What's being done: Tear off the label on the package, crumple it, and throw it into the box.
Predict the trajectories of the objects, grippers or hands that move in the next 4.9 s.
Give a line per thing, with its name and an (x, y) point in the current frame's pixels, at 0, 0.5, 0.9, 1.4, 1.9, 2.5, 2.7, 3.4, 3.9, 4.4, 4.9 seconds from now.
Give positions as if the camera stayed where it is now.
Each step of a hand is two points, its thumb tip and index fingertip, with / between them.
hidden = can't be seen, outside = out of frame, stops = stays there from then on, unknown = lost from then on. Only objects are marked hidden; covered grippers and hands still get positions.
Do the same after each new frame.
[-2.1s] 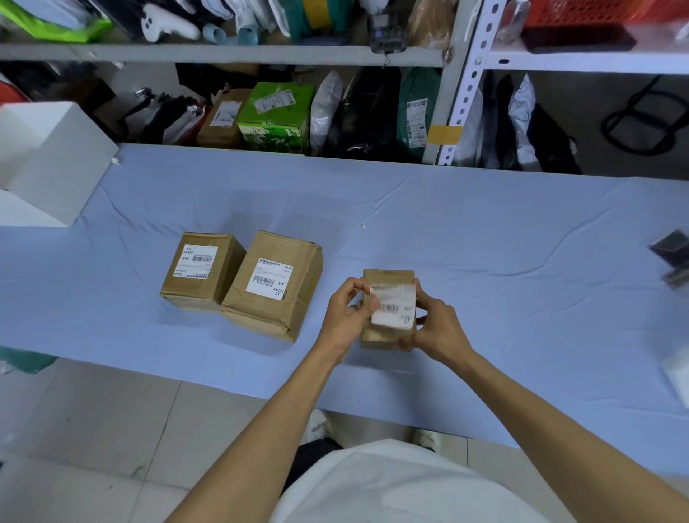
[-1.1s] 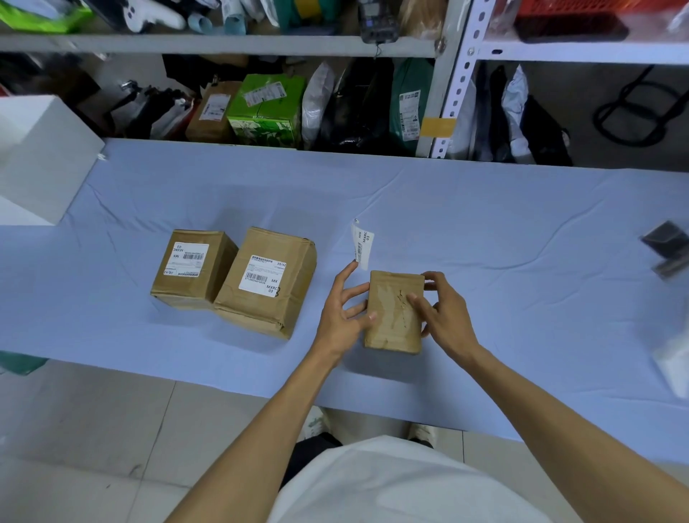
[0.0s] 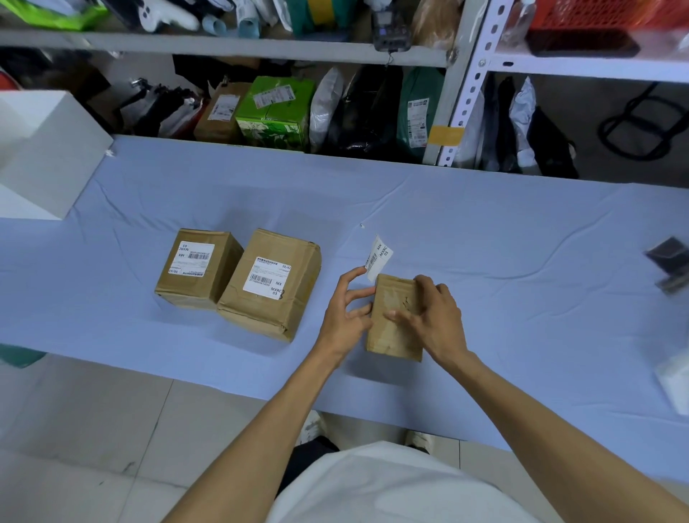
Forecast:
white shipping label: (378, 258) (376, 255) (370, 254) (361, 250) (377, 267) (382, 279) (384, 283) (383, 274) (367, 268) (369, 263) (367, 260)
left hand: (381, 318)/(366, 270) (377, 315)/(364, 265) (380, 307)/(359, 261) (361, 261)/(353, 258) (361, 260)/(355, 261) (371, 268)/(374, 263) (374, 269)/(374, 268) (383, 269)/(385, 272) (364, 262)/(364, 263) (369, 265)/(373, 256) (374, 260)/(375, 267)
right hand: (386, 306)/(412, 282) (385, 332)/(414, 273) (403, 300)/(410, 276) (407, 282)/(412, 252) (404, 276)/(404, 249) (398, 273)/(391, 278) (397, 280)/(390, 280) (392, 265)/(386, 265) (366, 264)/(371, 263) (373, 253)/(369, 257) (394, 267)/(382, 269)

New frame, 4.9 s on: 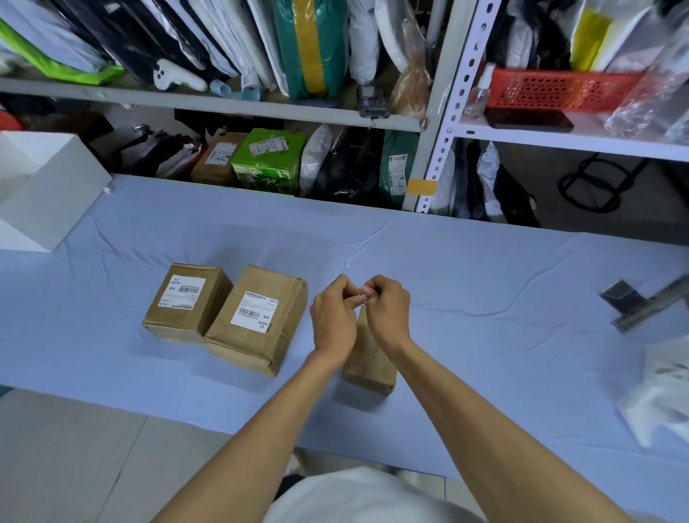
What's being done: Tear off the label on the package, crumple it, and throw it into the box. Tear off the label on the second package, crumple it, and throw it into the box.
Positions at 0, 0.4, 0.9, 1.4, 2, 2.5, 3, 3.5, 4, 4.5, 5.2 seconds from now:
white shipping label: (351, 295) (350, 292) (299, 285) (185, 283) outside outside outside hidden hidden hidden hidden
left hand: (357, 295)/(358, 301) (342, 286)/(346, 289) (296, 283)/(292, 283) (188, 284)/(180, 285) outside outside outside outside (77, 187)/(87, 181) (208, 271)/(212, 268) (225, 318)/(235, 283)
right hand: (376, 301)/(365, 303) (358, 284)/(356, 282) (305, 286)/(300, 284) (185, 287)/(190, 283) outside outside outside outside (103, 193)/(129, 182) (260, 276)/(287, 260) (269, 318)/(295, 291)

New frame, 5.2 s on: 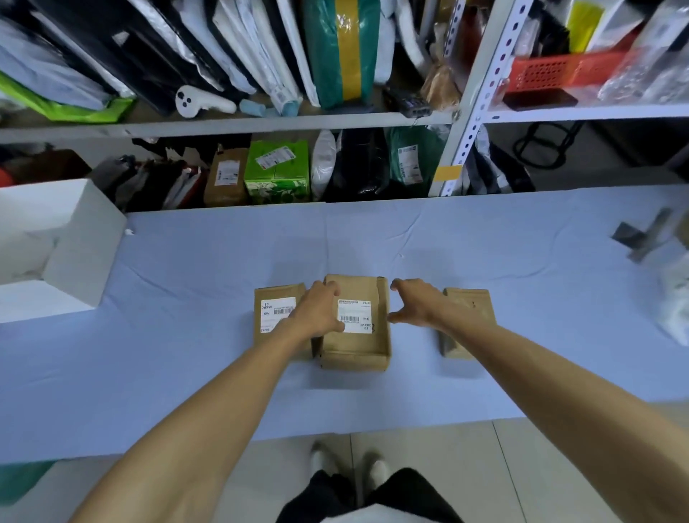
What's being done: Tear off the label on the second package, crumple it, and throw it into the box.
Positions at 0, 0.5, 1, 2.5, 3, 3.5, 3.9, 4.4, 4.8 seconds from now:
large cardboard box: (355, 321) (370, 316) (387, 316) stops
white shipping label: (354, 316) (370, 312) (386, 313) stops
left hand: (344, 327)/(338, 293) (366, 354)/(341, 306) (379, 357)/(359, 301) (384, 349)/(359, 302) (378, 330)/(366, 297) (379, 330)/(371, 300) (372, 339)/(366, 299) (376, 331)/(373, 306) (380, 305)/(376, 298)
right hand: (387, 317)/(395, 288) (395, 340)/(399, 291) (411, 356)/(417, 288) (408, 364)/(412, 303) stops

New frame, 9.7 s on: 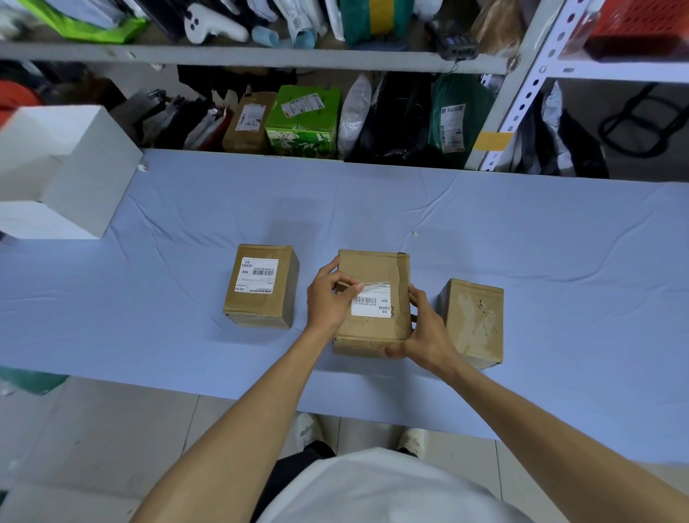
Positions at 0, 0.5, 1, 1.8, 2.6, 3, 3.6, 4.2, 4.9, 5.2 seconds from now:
left hand: (361, 288)/(359, 287) (366, 287)/(364, 285) (367, 287)/(365, 287) (368, 288)/(366, 287) (369, 285)/(365, 286) (369, 283)/(364, 285) (370, 282)/(366, 283) stops

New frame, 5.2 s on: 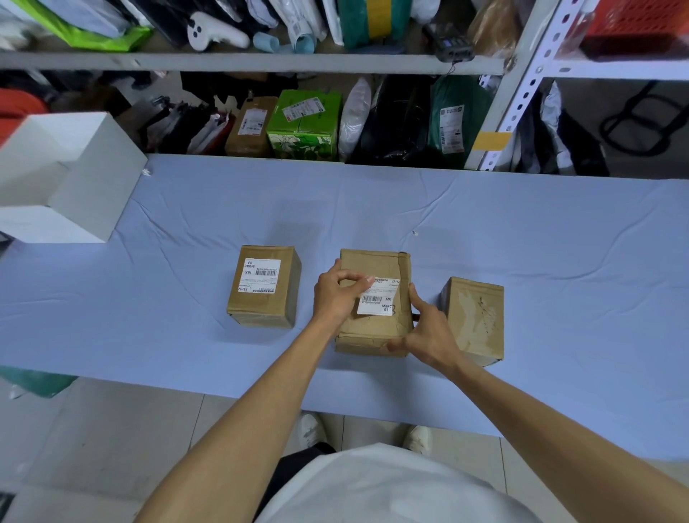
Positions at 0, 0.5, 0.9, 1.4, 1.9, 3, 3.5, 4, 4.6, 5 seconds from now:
white shipping label: (377, 297) (378, 297) (380, 297) (383, 299) (331, 235) (331, 239) (334, 243) (330, 253) (327, 249) (334, 247)
left hand: (376, 279)/(371, 278) (378, 279)/(373, 279) (376, 281)/(372, 279) (376, 279)/(372, 276) (361, 285)/(332, 241) (354, 309)/(322, 256) (355, 309)/(327, 257) (356, 319)/(326, 263) (350, 315)/(323, 261) (345, 303)/(330, 254)
right hand: (385, 349)/(409, 284) (386, 350)/(411, 284) (384, 351)/(411, 284) (385, 350)/(407, 285) (380, 350)/(408, 282) (364, 325)/(418, 270) (367, 313)/(416, 278) (365, 304)/(410, 287) (387, 288)/(412, 284) (385, 304)/(414, 284)

